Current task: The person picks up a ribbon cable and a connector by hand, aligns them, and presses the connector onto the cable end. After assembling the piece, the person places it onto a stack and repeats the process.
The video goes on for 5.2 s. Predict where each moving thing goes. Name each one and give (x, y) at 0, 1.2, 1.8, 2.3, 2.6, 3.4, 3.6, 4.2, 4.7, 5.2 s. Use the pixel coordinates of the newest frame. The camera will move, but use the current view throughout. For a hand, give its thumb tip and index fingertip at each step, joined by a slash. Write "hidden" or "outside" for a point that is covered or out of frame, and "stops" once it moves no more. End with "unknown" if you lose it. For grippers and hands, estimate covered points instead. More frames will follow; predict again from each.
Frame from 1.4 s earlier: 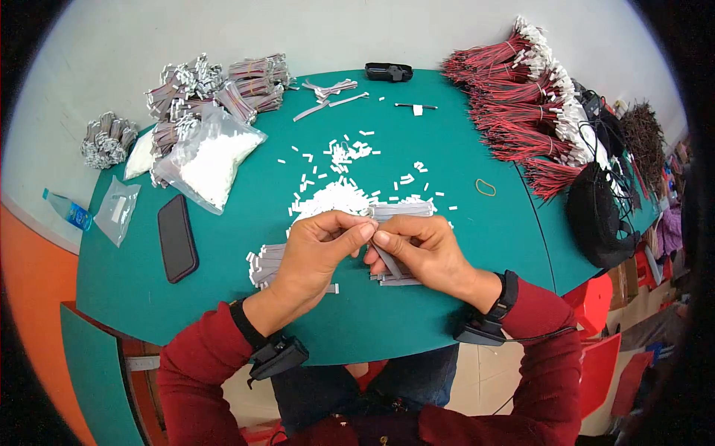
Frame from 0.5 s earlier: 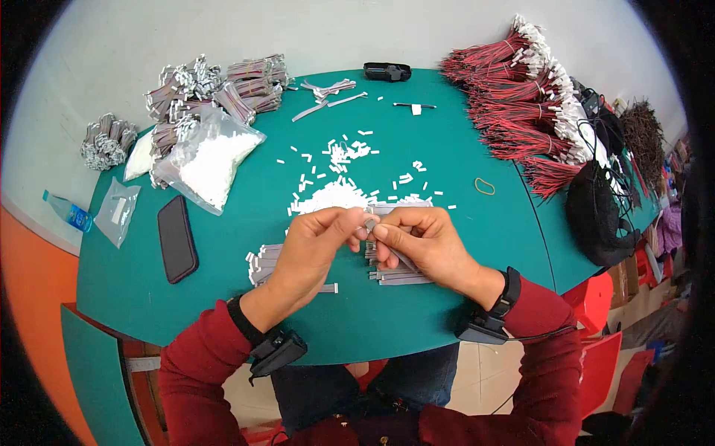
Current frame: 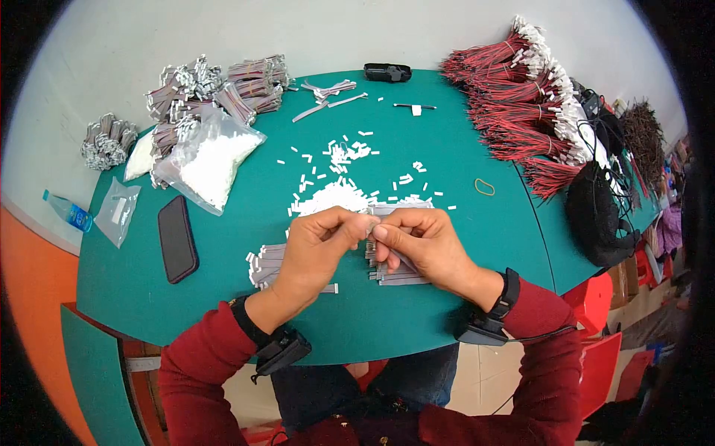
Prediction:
grey ribbon cable: (395, 250) (392, 232) (393, 234) (393, 235) (393, 235) (395, 236) stops
right hand: (380, 229)/(374, 243) (385, 230)/(381, 242) (381, 236)/(379, 246) (382, 236)/(379, 246) (382, 237)/(379, 247) (382, 235)/(380, 246) (380, 237)/(381, 249) (381, 237)/(386, 251) stops

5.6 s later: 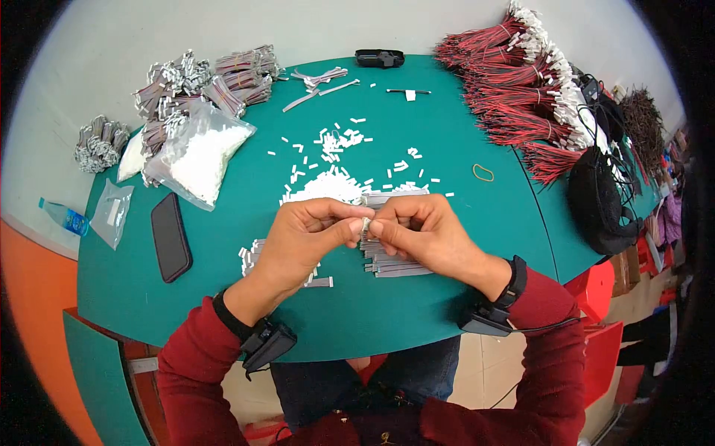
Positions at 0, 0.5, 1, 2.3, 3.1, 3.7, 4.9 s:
grey ribbon cable: (391, 226) (392, 227) (393, 229) (392, 239) (390, 246) (386, 217) (379, 254)
small white connector: (365, 224) (366, 227) (367, 226) (364, 239) hidden hidden hidden
left hand: (361, 225)/(369, 214) (362, 231)/(369, 220) (362, 229)/(369, 219) (362, 229)/(353, 253) (365, 233)/(352, 257) (378, 254)/(369, 252) (356, 222)/(359, 219)
right hand: (374, 227)/(383, 243) (376, 226)/(385, 244) (374, 228)/(384, 245) (369, 243)/(373, 262) (366, 256)/(373, 275) (399, 183)/(396, 197) (368, 236)/(366, 250)

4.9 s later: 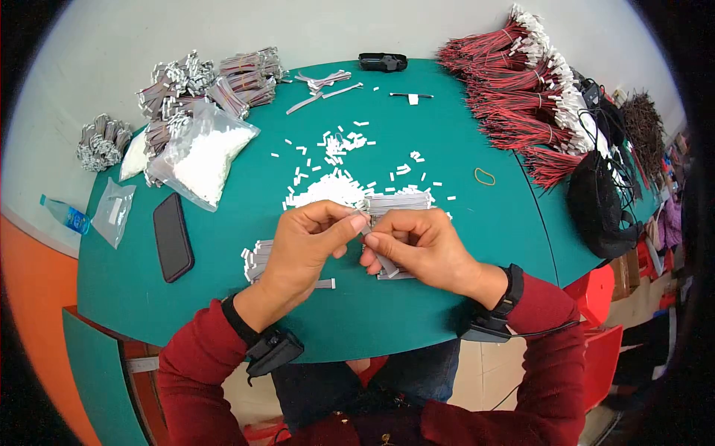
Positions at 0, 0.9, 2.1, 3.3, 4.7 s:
grey ribbon cable: (382, 256) (389, 248) (395, 246) (396, 243) (389, 232)
left hand: (360, 224)/(363, 222) (362, 224)/(366, 219) (349, 204)/(354, 210) (364, 238)/(365, 227) (359, 223)/(369, 216)
right hand: (372, 238)/(370, 252) (377, 225)/(373, 241) (377, 222)/(372, 239) (384, 218)/(375, 231) (375, 234)/(376, 248)

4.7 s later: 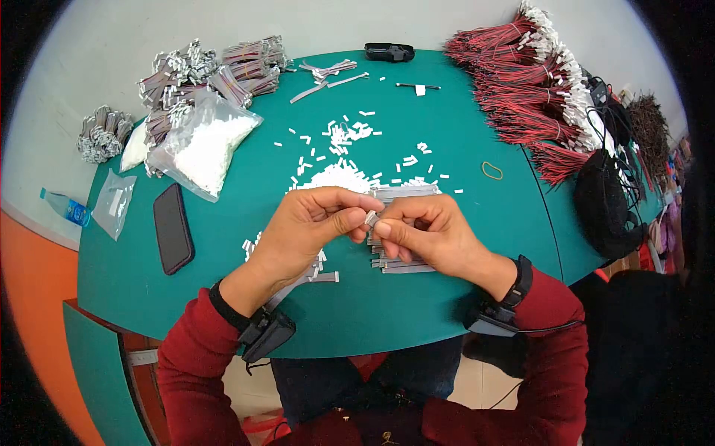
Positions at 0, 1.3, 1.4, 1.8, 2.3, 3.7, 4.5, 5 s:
right hand: (382, 227)/(382, 242) (382, 229)/(386, 246) (382, 229)/(387, 247) (383, 224)/(385, 246) (383, 224)/(389, 245) (378, 239)/(384, 259) (381, 230)/(384, 250) (383, 236)/(384, 256)

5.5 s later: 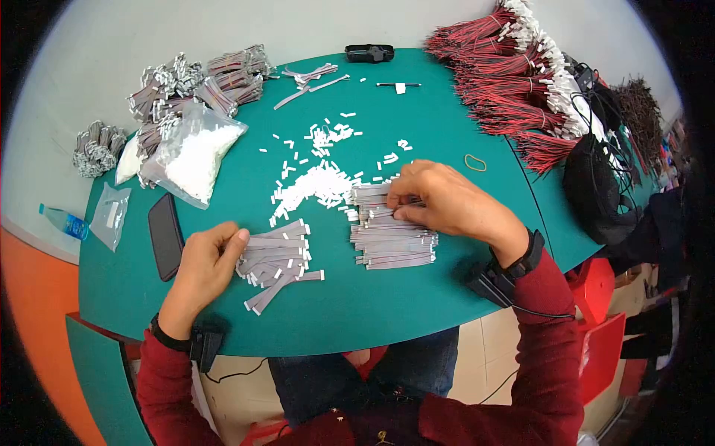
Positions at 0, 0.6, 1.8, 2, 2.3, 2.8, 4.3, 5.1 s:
grey ribbon cable: (385, 197) (377, 193) (363, 228) (362, 228) (360, 230) (360, 229) (360, 232) (359, 238)
left hand: (243, 233)/(229, 253) (345, 225)/(339, 212) (346, 215)/(348, 212) (346, 214)/(347, 212) (343, 213)/(344, 215) (342, 214)/(343, 218) (342, 210)/(349, 210) (341, 211)/(348, 210)
right hand: (406, 212)/(398, 202) (396, 191)/(396, 186) (358, 220)/(350, 233) (357, 221)/(347, 233) (355, 220)/(347, 233) (355, 219)/(347, 233) (354, 225)/(342, 234) (353, 226)/(342, 237)

